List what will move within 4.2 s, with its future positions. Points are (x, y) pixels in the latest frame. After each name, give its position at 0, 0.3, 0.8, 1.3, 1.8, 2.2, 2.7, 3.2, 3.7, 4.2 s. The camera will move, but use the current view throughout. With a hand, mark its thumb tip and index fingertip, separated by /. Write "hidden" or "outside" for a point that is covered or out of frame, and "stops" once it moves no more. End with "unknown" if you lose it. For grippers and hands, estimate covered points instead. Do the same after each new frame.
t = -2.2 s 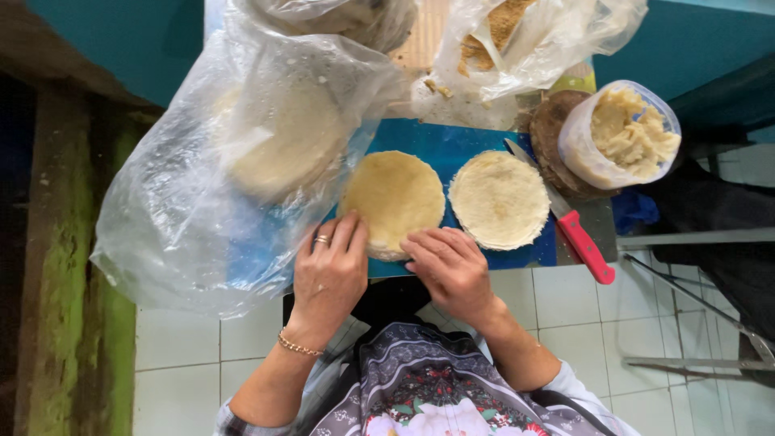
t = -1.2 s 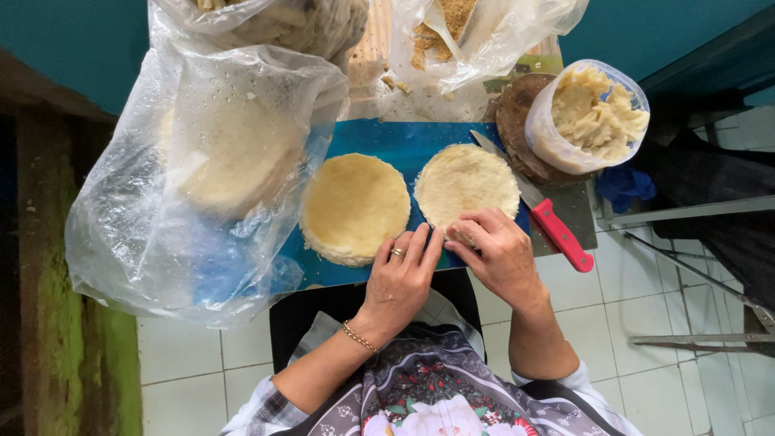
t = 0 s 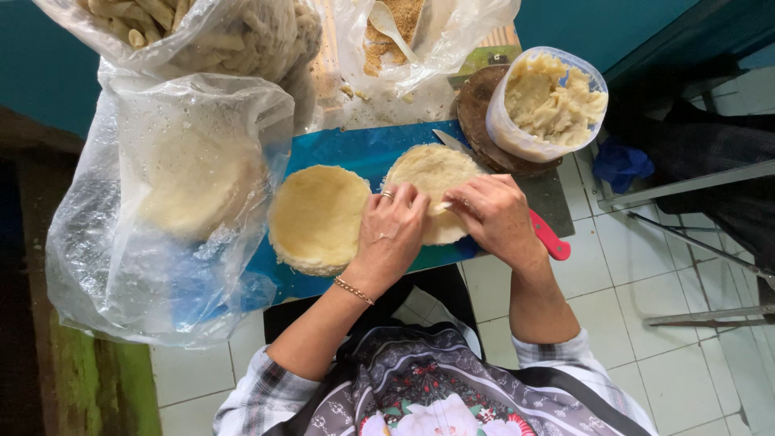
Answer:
thin round pastry wrapper: (434, 182) (433, 180) (430, 167) (425, 166) (421, 169) (418, 156) (430, 136) (447, 133) (418, 153) (331, 215)
left hand: (426, 218)/(424, 208) (416, 196)/(419, 194) (432, 188)/(427, 182) (424, 178)/(422, 170) (410, 189)/(406, 170) (398, 177)/(395, 166) (407, 135)/(402, 131) (421, 121)/(417, 116) (380, 147)/(373, 140) (289, 214)/(287, 206)
right hand: (448, 206)/(451, 198) (447, 204)/(448, 180) (446, 185)/(448, 168) (426, 194)/(417, 156) (423, 199)/(424, 164) (420, 180)/(425, 151) (430, 138)/(439, 129) (460, 127)/(470, 116) (444, 147)/(444, 124) (355, 177)/(359, 173)

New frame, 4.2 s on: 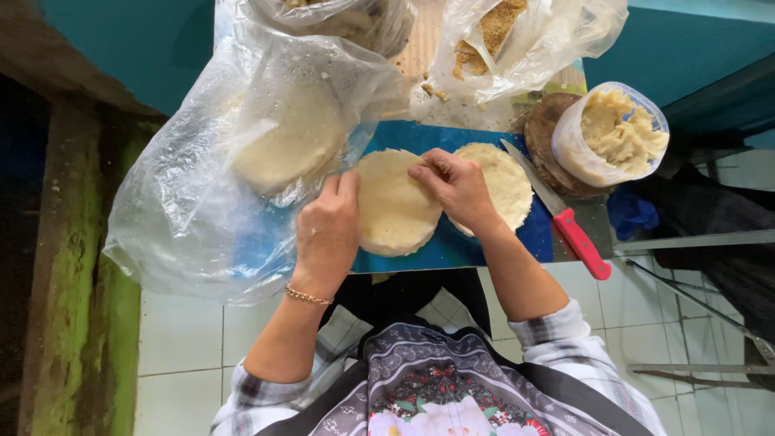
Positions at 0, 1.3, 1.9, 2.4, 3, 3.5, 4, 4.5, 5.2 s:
thin round pastry wrapper: (499, 185) (499, 185) (499, 185) (492, 179) (493, 180) (504, 170) (499, 171) (482, 160) (507, 136)
left hand: (352, 195)/(353, 186) (442, 231)/(444, 224) (427, 246)/(437, 226) (432, 237)/(441, 220) (451, 200)/(453, 195) (494, 185)/(496, 164) (479, 162)/(478, 151) (473, 135)/(464, 125) (486, 170)/(488, 157)
right hand: (414, 172)/(417, 170) (476, 239)/(483, 229) (448, 224)/(459, 220) (452, 224)/(460, 219) (468, 205)/(477, 197) (495, 185)/(503, 169) (466, 232)/(481, 207) (501, 243)/(498, 236) (507, 229)/(504, 204)

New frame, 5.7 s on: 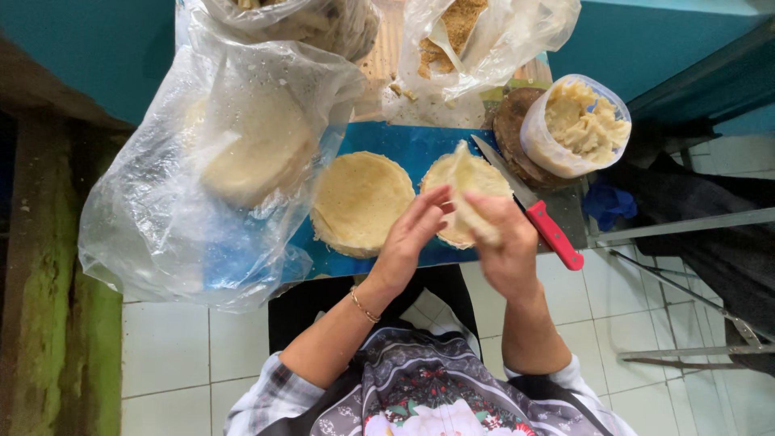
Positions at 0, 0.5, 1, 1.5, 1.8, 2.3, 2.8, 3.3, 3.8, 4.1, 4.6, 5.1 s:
thin round pastry wrapper: (467, 197) (443, 241) (441, 231) (442, 225) (444, 224) (439, 244) (455, 255) (443, 272) (438, 309) (432, 329) (443, 301) (435, 309)
thin round pastry wrapper: hidden (441, 246) (440, 235) (440, 229) (442, 228) (436, 256) (450, 267) (431, 280) (424, 312) (415, 319) (406, 310) (405, 310)
left hand: (434, 213)/(448, 191) (407, 237)/(436, 233) (415, 255)/(413, 247) (417, 267)/(414, 257) (420, 266)/(417, 259) (426, 266)/(418, 246) (438, 274)/(436, 267) (436, 285)/(433, 268) (397, 300)/(395, 301) (428, 309)/(423, 309) (387, 309)/(382, 308) (384, 311)/(386, 303)
right hand: (469, 231)/(474, 197) (475, 230)/(466, 217) (460, 218)/(483, 200) (428, 275)/(434, 257) (434, 269)/(436, 257) (449, 267)/(452, 260) (457, 269)/(471, 262) (454, 283)/(458, 262) (467, 299)/(480, 294) (446, 325)/(453, 311) (472, 294)/(479, 292) (472, 315)/(460, 296)

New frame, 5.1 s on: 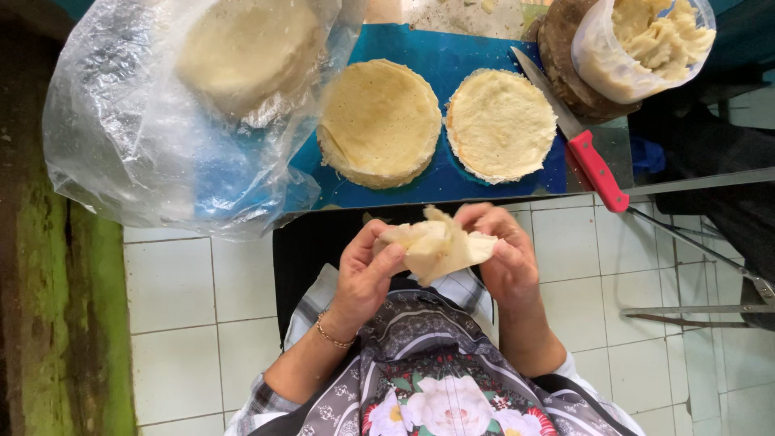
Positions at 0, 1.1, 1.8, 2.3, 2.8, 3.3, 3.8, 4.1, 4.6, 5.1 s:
thin round pastry wrapper: (455, 247) (441, 260) (460, 234) (520, 154) (363, 111) (364, 114) stops
thin round pastry wrapper: (421, 247) (403, 248) (370, 237) (302, 231) (317, 225) (322, 228) (329, 228) (345, 231) (407, 234) (409, 171)
left hand: (398, 248)/(399, 239) (424, 264)/(420, 250) (356, 238)/(348, 219) (323, 231)/(312, 215) (329, 227)/(324, 216) (339, 228)/(336, 217) (344, 229)/(341, 218) (359, 235)/(356, 217) (399, 241)/(396, 209) (374, 171)/(371, 154)
right hand: (497, 254)/(483, 234) (452, 244)/(458, 238) (501, 213)/(503, 213) (532, 110)/(535, 118) (382, 132)/(380, 120) (376, 161)/(359, 144) (423, 157)/(408, 144) (418, 184)/(413, 157) (428, 228)/(426, 216) (437, 133)/(436, 130)

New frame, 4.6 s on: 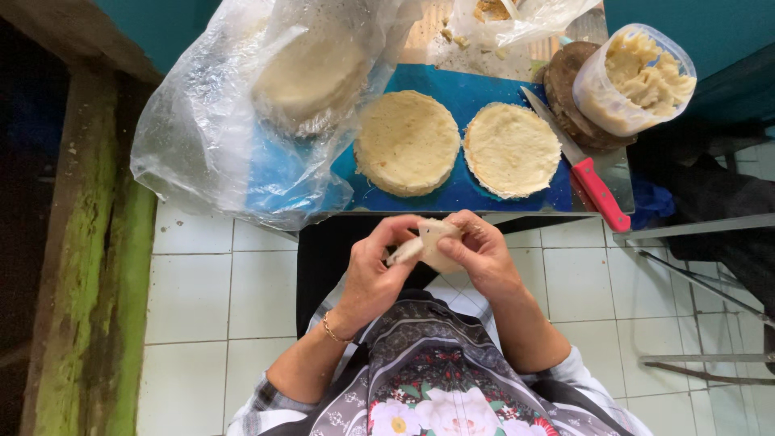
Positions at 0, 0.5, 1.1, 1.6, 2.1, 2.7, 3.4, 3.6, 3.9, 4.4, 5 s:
thin round pastry wrapper: (429, 245) (432, 189) (405, 142) stops
left hand: (421, 251)/(420, 222) (402, 188)/(400, 174) (399, 193)/(404, 173) (414, 200)/(411, 185) (466, 215)/(469, 195) (461, 221)/(470, 196) (468, 220)/(477, 196) (471, 193)/(484, 168) (489, 184)/(490, 179) (505, 183)/(503, 174) (514, 166)/(516, 166)
right hand: (446, 245)/(445, 234) (458, 161)/(457, 158) (433, 115)/(436, 94) (445, 151)/(449, 142) (498, 199)/(504, 188) (481, 197)/(491, 189) (492, 188)/(497, 184) (496, 185)/(500, 179) (500, 197)/(512, 177) (513, 192)/(524, 174) (541, 175)/(545, 157)

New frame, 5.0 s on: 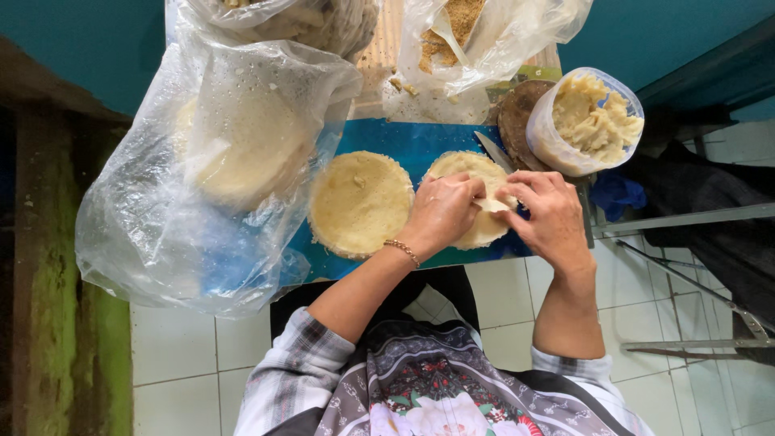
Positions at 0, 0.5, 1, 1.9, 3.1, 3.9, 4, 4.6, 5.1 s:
thin round pastry wrapper: (480, 190) (480, 175) (475, 175) (457, 174) (474, 173) (458, 173) (463, 173) (472, 167) (513, 144)
left hand: (476, 201)/(478, 200) (477, 189)/(468, 183) (465, 180)/(457, 178) (459, 177)/(448, 168) (458, 192)/(470, 171) (428, 186)/(436, 178) (426, 192)/(428, 187) (429, 209)/(443, 198) (425, 207)/(443, 198)
right hand: (501, 213)/(504, 195) (505, 178)/(514, 170) (474, 221)/(476, 208) (470, 214)/(475, 194) (467, 201)/(487, 176) (464, 188)/(470, 173) (469, 182)/(477, 169) (468, 172)/(487, 166) (518, 145)/(536, 146)

